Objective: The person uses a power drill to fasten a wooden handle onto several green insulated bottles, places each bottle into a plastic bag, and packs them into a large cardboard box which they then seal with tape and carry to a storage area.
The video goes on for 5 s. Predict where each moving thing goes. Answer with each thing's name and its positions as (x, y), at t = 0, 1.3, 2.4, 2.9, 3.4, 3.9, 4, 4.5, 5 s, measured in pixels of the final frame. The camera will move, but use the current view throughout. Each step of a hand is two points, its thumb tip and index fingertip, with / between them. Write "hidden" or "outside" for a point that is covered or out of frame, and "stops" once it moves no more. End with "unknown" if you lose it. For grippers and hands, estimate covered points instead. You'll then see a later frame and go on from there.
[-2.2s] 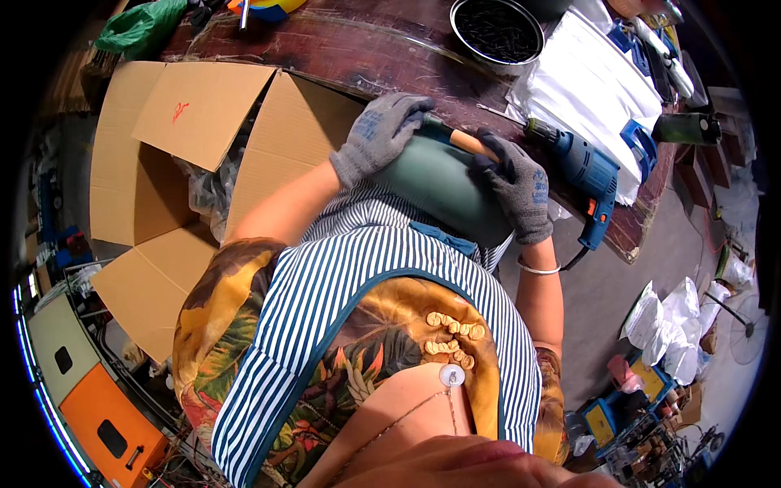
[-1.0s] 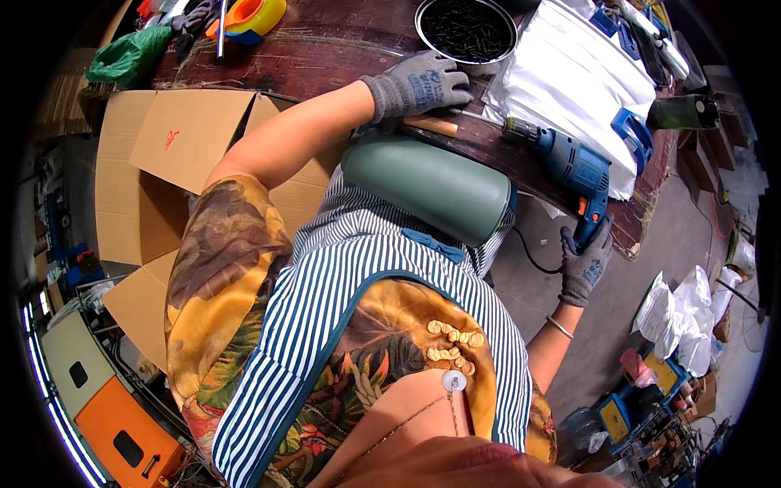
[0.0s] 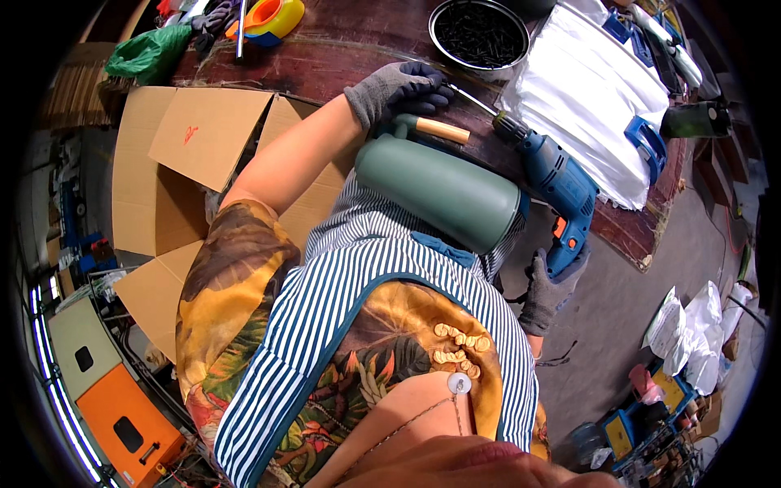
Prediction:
blue power drill: (560, 178) (583, 222) (568, 230) (628, 214) (643, 213) stops
green insulated bottle with wooden handle: (438, 190) (425, 197) (421, 211) (413, 209) (437, 152) (436, 176) (436, 176) (436, 176) (455, 181)
clear plastic bag: hidden hidden hidden hidden (574, 94) (556, 112) (587, 102) (466, 97) (465, 159)
left hand: (439, 79)/(446, 83) (416, 146)/(429, 122) (409, 136)/(424, 125) (414, 161)/(404, 145) (494, 219)/(517, 221) (595, 92)/(575, 81) (578, 72)/(559, 56) (386, 86)/(393, 66) (428, 154)/(456, 133)
right hand: (542, 252)/(585, 242) (619, 252)/(593, 255) (605, 251)/(572, 250) (647, 240)/(652, 230) (571, 112)/(589, 110) (616, 88)/(610, 79) (652, 102)/(644, 95) (520, 194)/(522, 174) (469, 273)/(471, 264)

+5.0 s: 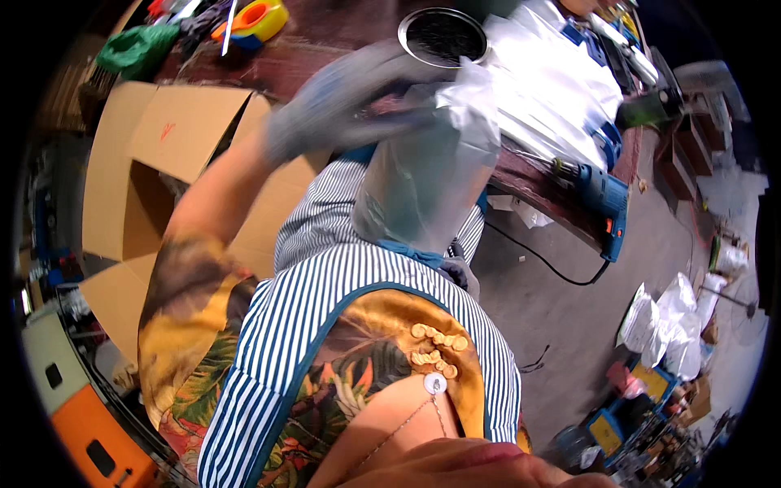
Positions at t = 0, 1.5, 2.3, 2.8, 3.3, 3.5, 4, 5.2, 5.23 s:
blue power drill: (600, 193) (600, 193) (600, 193) (605, 205) (560, 196) (560, 197) (557, 200) (531, 187) (531, 187)
green insulated bottle with wooden handle: hidden hidden outside (285, 91) (400, 190) stops
left hand: (395, 150)/(422, 130) (122, 137)/(113, 125) outside (222, 43)/(225, 30) (403, 84)/(405, 53) (478, 65)/(467, 43) (457, 45)/(455, 34) (426, 82)/(425, 72) (425, 81)/(424, 71)
right hand: (436, 275)/(437, 267) (421, 215)/(417, 199) (531, 255)/(534, 238) (603, 253)/(628, 237) (555, 259)/(591, 242) (555, 258)/(590, 241) (547, 252)/(578, 239) (522, 248)/(553, 231) (522, 248)/(553, 230)

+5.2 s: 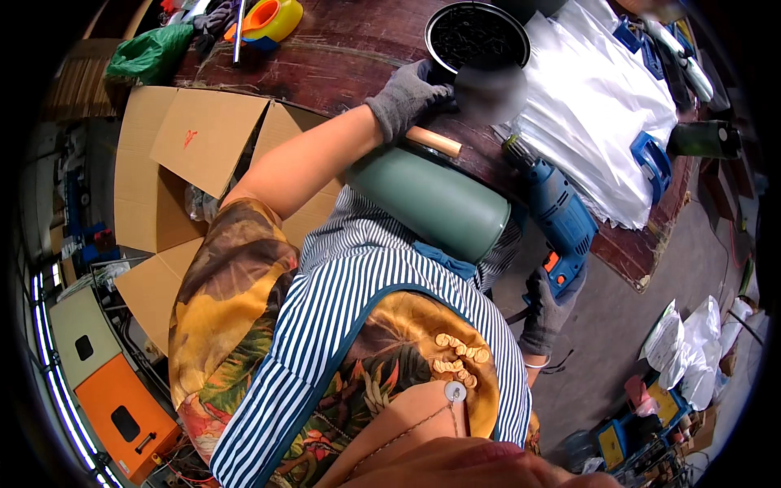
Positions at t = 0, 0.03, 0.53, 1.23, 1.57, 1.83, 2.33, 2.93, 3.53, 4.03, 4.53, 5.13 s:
blue power drill: (561, 209) (561, 210) (560, 208) (579, 246) (577, 233) (577, 240) (561, 228) (558, 227) (634, 219) (639, 229) stops
green insulated bottle with wooden handle: (427, 200) (427, 200) (427, 200) (428, 209) (424, 212) (421, 216) (417, 211) (423, 211) (417, 176) (447, 192) stops
clear plastic bag: hidden hidden hidden hidden hidden hidden hidden hidden hidden (586, 105) (578, 97) (458, 171)
left hand: (457, 88)/(457, 76) (456, 87)/(456, 74) (457, 90)/(457, 80) (416, 153)/(433, 128) (417, 155)/(433, 127) (413, 153)/(432, 129) (407, 134)/(427, 118) (416, 117)/(424, 107) (469, 201)/(472, 189) (538, 119)/(557, 85) (508, 13)/(511, 8) (353, 217)/(367, 205)
right hand: (542, 272)/(578, 256) (542, 272)/(578, 256) (573, 258)/(555, 245) (606, 282)/(585, 279) (607, 270)/(583, 271) (605, 273)/(582, 274) (602, 254)/(565, 259) (584, 255)/(563, 248) (661, 240)/(673, 229) (624, 90)/(614, 90) (617, 142)/(610, 135) (461, 288)/(466, 275)

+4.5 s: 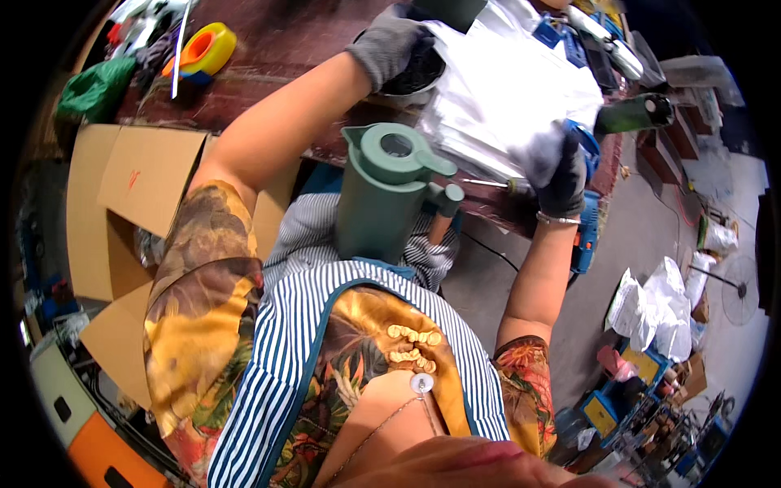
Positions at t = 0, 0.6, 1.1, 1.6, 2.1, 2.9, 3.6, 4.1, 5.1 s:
blue power drill: (586, 212) (586, 212) (586, 212) (586, 212) (586, 212) (586, 212) (577, 201) (576, 212) (515, 208)
green insulated bottle with wooden handle: (381, 198) (381, 198) (349, 208) (142, 314) hidden hidden hidden hidden hidden
green insulated bottle with wooden handle: (449, 11) (449, 11) (449, 11) (449, 11) (449, 11) outside (418, 1) (427, 4) (361, 222)
clear plastic bag: (500, 98) (393, 182) (347, 206) (138, 319) hidden hidden hidden hidden hidden
left hand: (432, 28)/(436, 24) (298, 238)/(311, 224) (366, 187)/(395, 164) (157, 300)/(155, 295) (207, 296)/(204, 287) outside outside outside (319, 173)/(326, 139)
right hand: (540, 132)/(534, 127) (412, 293)/(414, 280) (435, 274)/(437, 257) (417, 230)/(411, 211) (404, 238)/(401, 224) (547, 288)/(558, 275) (581, 246)/(607, 232) (579, 256)/(607, 243) (512, 261)/(545, 246)

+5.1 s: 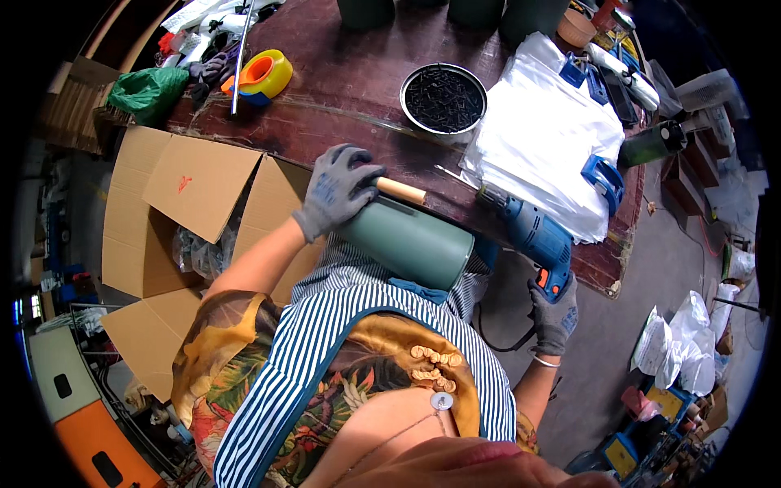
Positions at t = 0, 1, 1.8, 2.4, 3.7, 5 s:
blue power drill: (538, 234) (525, 236) (521, 233) (521, 237) (523, 248) (589, 220)
green insulated bottle with wooden handle: (403, 240) (402, 242) (402, 242) (402, 242) (399, 254) (373, 223)
left hand: (369, 193)/(378, 163) (398, 148)/(405, 146) (418, 150)/(422, 149) (416, 153)/(420, 152) (386, 202)/(400, 180) (400, 193)/(390, 177)
right hand: (535, 285)/(566, 273) (515, 287)/(544, 282) (513, 285)/(542, 280) (514, 287)/(539, 280) (570, 280)/(542, 288) (611, 245)/(628, 230)

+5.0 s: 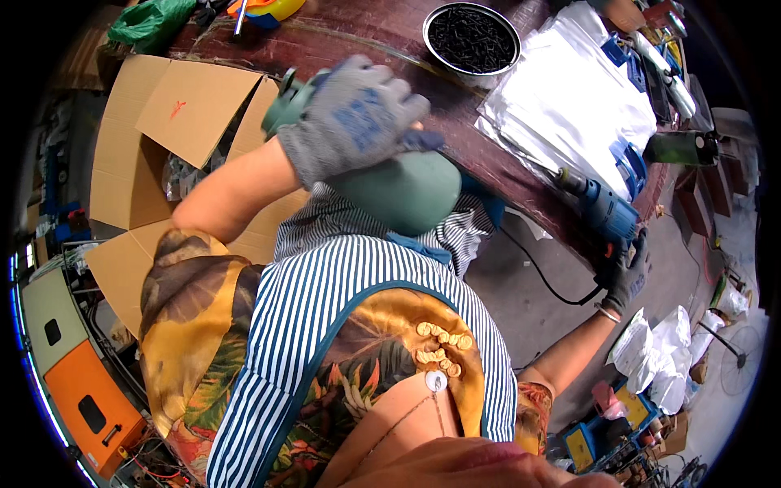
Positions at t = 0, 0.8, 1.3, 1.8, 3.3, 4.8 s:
green insulated bottle with wooden handle: (378, 171) (433, 179) (433, 179) (433, 179) (417, 158) hidden
clear plastic bag: hidden (593, 117) (585, 125) (597, 111) (426, 151) hidden
left hand: (413, 140)/(405, 121) (526, 241)/(564, 215) (598, 106)/(584, 87) (585, 89)/(590, 83) (435, 120)/(468, 107) unknown
right hand: (622, 242)/(642, 232) (634, 150)/(637, 148) (640, 138)/(642, 143) (632, 112)/(680, 124) (485, 258)/(490, 240) (596, 271)/(611, 259)

